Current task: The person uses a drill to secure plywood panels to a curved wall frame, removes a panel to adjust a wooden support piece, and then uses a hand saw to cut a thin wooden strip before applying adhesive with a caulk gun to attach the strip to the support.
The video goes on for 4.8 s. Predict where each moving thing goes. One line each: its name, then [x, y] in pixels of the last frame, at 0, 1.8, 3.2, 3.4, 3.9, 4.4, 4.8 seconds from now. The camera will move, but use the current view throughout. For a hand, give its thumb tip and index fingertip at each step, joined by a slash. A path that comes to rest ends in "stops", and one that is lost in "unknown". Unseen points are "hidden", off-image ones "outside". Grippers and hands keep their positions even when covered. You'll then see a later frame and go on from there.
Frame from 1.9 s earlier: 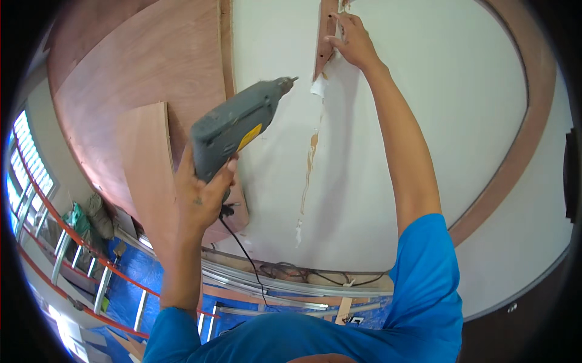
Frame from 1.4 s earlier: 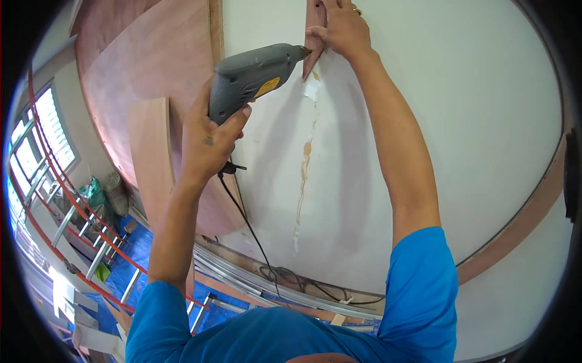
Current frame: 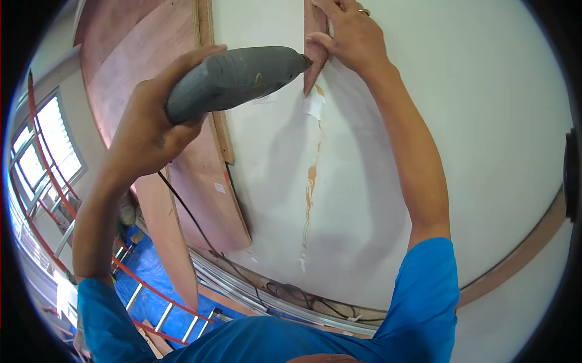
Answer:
grey electric drill: [235, 78] [225, 107] [220, 148] [206, 140] [214, 15] [233, 3] outside
left hand: [194, 113]/[223, 54] [220, 141]/[216, 124] [219, 190]/[200, 159] [203, 183]/[190, 155] [208, 46]/[200, 13] [212, 21]/outside [186, 3]/outside
right hand: [317, 36]/[323, 6] [314, 36]/[322, 3] [305, 46]/[335, 9] [309, 48]/[348, 21] [307, 57]/[339, 25] [309, 54]/[337, 25] [307, 49]/[335, 22]

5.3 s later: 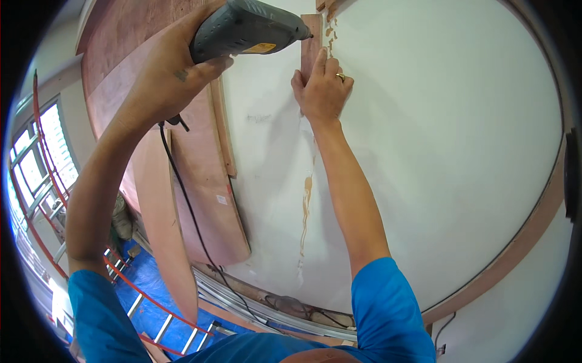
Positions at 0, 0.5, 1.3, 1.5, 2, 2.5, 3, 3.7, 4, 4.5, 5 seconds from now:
grey electric drill: [247, 30] [239, 33] [209, 115] [213, 120] [186, 190] [229, 231] [276, 325] outside outside [271, 362] [266, 354]
short pointed wooden piece: [309, 56] [308, 57] [311, 56] [312, 56] [384, 109] [411, 250] outside outside outside outside outside
left hand: [231, 55]/[229, 9] [226, 65]/[212, 31] [202, 151]/[188, 109] [208, 152]/[194, 114] [174, 220]/[172, 197] [202, 244]/[215, 224] [245, 324]/[267, 307] [254, 339]/outside [249, 362]/[277, 355] [249, 353]/[277, 348] [243, 343]/[273, 343]
right hand: [300, 75]/[325, 53] [300, 74]/[325, 51] [298, 69]/[330, 53] [302, 67]/[331, 53] [384, 110]/[382, 101] [397, 240]/[412, 230] outside/[410, 362] outside outside outside outside

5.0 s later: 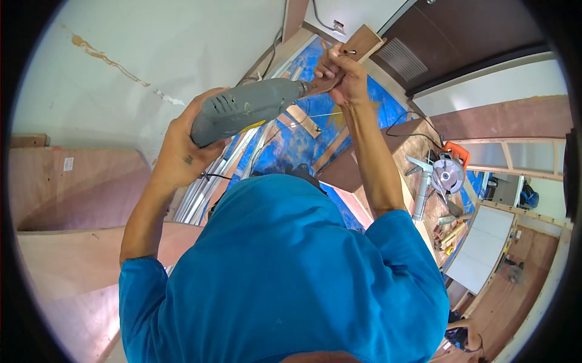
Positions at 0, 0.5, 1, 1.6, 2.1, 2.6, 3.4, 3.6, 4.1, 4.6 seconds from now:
grey electric drill: [244, 107] [259, 118] [358, 151] [398, 176] [398, 173] [399, 169] [406, 170] [408, 172] [408, 176] [415, 186]
short pointed wooden piece: [344, 62] [380, 132] [386, 187] [382, 186] [388, 190] [382, 184] stops
left hand: [224, 139]/[228, 90] [234, 146]/[232, 118] [328, 160]/[336, 138] [376, 181]/[381, 162] [378, 175]/[387, 157] [378, 169]/[389, 152] [387, 168]/[397, 154] [391, 170]/[401, 156] [393, 171]/[403, 158] [402, 169]/[415, 175]
right hand: [332, 55]/[334, 53] [392, 119]/[388, 114] [392, 191]/[392, 190] [385, 187]/[386, 185] [391, 193]/[394, 190] [381, 185]/[382, 182] stops

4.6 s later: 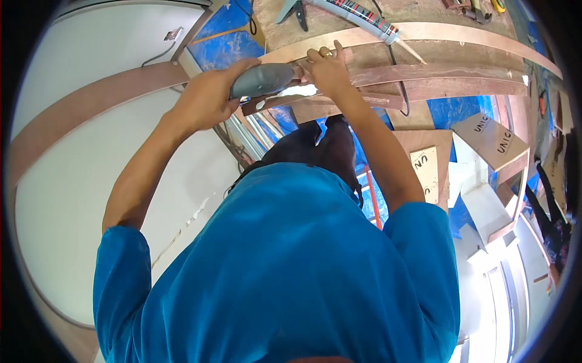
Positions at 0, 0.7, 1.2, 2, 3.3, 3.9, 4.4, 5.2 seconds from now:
grey electric drill: [264, 80] [260, 78] [221, 88] [299, 64] [455, 37] stops
short pointed wooden piece: [309, 69] [307, 69] [308, 64] [415, 94] [418, 181] [433, 126] [385, 110] [309, 96]
left hand: [232, 99]/[256, 63] [230, 100]/[249, 62] [219, 116]/[213, 91] [289, 83]/[299, 77] [452, 50]/[435, 41] [459, 107]/[462, 88] [399, 84]/[414, 68] [291, 73]/[288, 49]
right hand: [306, 74]/[306, 63] [307, 74]/[308, 67] [310, 74]/[310, 64] [409, 80]/[409, 75] [430, 167]/[426, 161] [444, 108]/[440, 93] [382, 89]/[381, 72] [292, 98]/[303, 77]

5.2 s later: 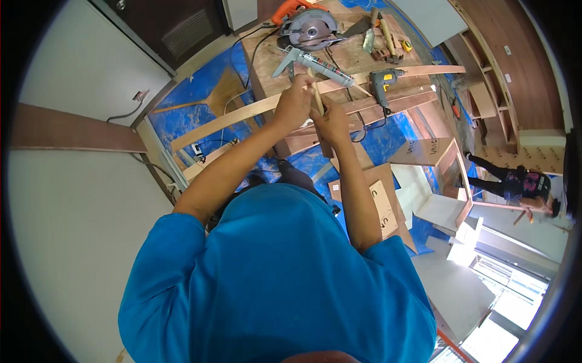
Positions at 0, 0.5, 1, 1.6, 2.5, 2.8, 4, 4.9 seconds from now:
short pointed wooden piece: [320, 111] [310, 97] [340, 85] [375, 86] [411, 172] [402, 163] [410, 64] [305, 182]
hand saw with orange and black handle: [358, 27] [358, 27] [358, 27] [358, 27] [359, 27] [361, 25] [410, 44] [270, 190]
left hand: [312, 94]/[309, 80] [303, 96]/[304, 85] [336, 86]/[334, 72] [292, 101]/[286, 100] [346, 37]/[341, 32] [348, 37]/[341, 30] [388, 77]/[379, 55] [235, 226]/[224, 193]
right hand: [311, 111]/[314, 101] [306, 109]/[313, 101] [336, 96]/[341, 91] [375, 73]/[369, 71] [414, 162]/[409, 162] [406, 155]/[402, 155] [413, 65]/[406, 54] [318, 174]/[307, 174]

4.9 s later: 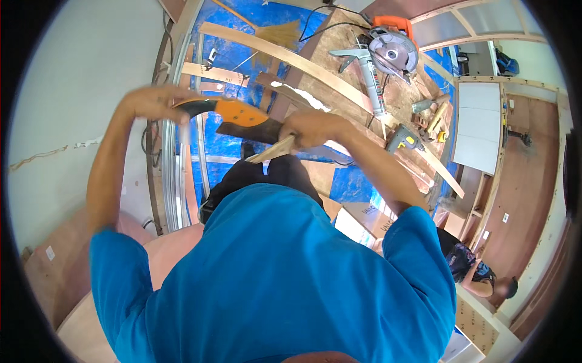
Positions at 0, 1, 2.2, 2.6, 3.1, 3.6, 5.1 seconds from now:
short pointed wooden piece: [278, 149] [314, 120] [294, 115] [288, 114] [280, 111] [281, 108] [275, 105]
hand saw with orange and black handle: [247, 123] [196, 137] [192, 165] [217, 168] [286, 181] [312, 150] [317, 154]
left hand: [186, 128]/[205, 94] [161, 187]/[160, 171] [180, 187]/[187, 184] [239, 199]/[237, 193] [311, 204]/[308, 211] [330, 171]/[331, 170] [338, 169]/[322, 166]
right hand: [296, 151]/[286, 144] [313, 125]/[316, 115] [302, 132]/[302, 112] [302, 125]/[295, 109] [289, 120]/[283, 108] [292, 118]/[286, 106] [284, 104]/[278, 97]

